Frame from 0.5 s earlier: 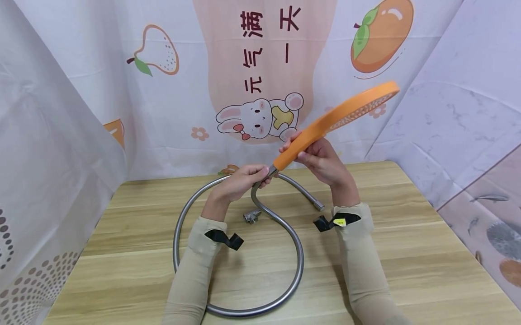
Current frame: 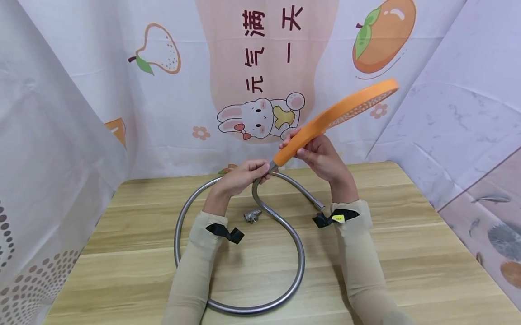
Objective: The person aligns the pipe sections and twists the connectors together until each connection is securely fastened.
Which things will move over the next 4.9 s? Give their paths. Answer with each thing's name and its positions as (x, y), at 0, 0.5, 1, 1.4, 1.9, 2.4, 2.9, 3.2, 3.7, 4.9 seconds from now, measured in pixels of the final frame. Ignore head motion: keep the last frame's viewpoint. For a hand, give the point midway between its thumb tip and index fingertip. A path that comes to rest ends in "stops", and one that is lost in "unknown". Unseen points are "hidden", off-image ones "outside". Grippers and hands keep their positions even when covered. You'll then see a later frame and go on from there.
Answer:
flexible metal shower hose: (236, 311) (236, 302) stops

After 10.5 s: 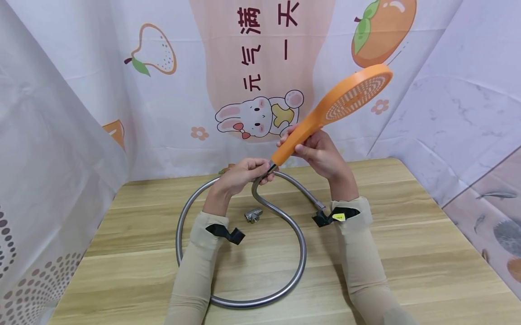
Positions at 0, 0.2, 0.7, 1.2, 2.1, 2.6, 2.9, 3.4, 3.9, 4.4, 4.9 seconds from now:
orange shower head: (335, 105) (334, 105) (334, 105) (333, 105) (333, 105) (334, 105) (335, 106) (334, 106) (337, 104) (343, 103) (352, 92)
left hand: (271, 170) (270, 171) (270, 170) (270, 168) (273, 168) (271, 170) (271, 168) (272, 167) (273, 165) (275, 161) (271, 153)
right hand: (288, 139) (288, 138) (289, 138) (287, 138) (288, 138) (288, 139) (287, 138) (287, 137) (289, 136) (291, 135) (300, 127)

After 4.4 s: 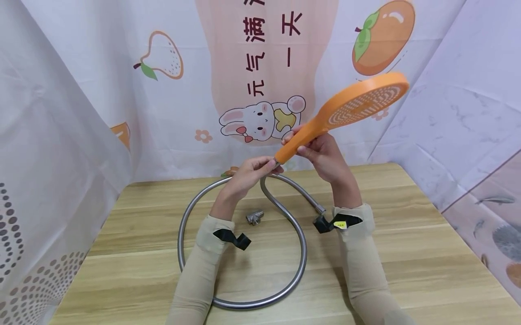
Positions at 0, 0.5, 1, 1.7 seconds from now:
orange shower head: (344, 109) (352, 98) (359, 81) (332, 87)
left hand: (277, 164) (273, 156) (270, 156) (263, 178)
right hand: (293, 139) (302, 131) (317, 119) (334, 124)

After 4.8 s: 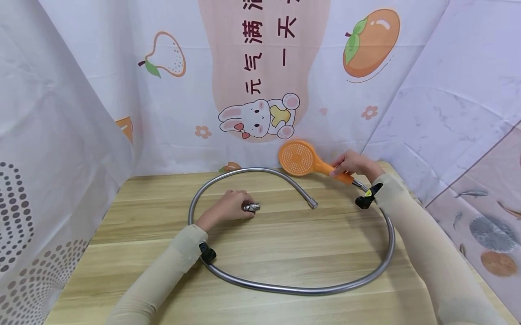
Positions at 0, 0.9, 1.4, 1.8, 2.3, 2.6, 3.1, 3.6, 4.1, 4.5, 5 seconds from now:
right hand: (330, 173) (330, 176) (328, 177) (328, 178) (329, 179) (328, 180) (330, 178) (328, 173) (320, 171) (311, 184) (306, 194)

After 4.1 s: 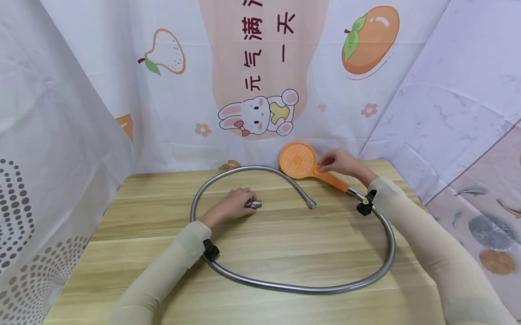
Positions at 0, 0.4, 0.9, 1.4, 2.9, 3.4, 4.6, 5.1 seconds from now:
small metal valve fitting: (253, 204) (253, 204) (254, 204) (254, 204) (254, 203) (254, 203) (253, 189) (247, 170)
left hand: (254, 208) (254, 208) (254, 208) (254, 208) (254, 208) (254, 208) (254, 194) (247, 174)
right hand: (319, 168) (310, 182) (306, 191) (305, 197) (292, 204) (288, 201) (282, 180) (275, 171)

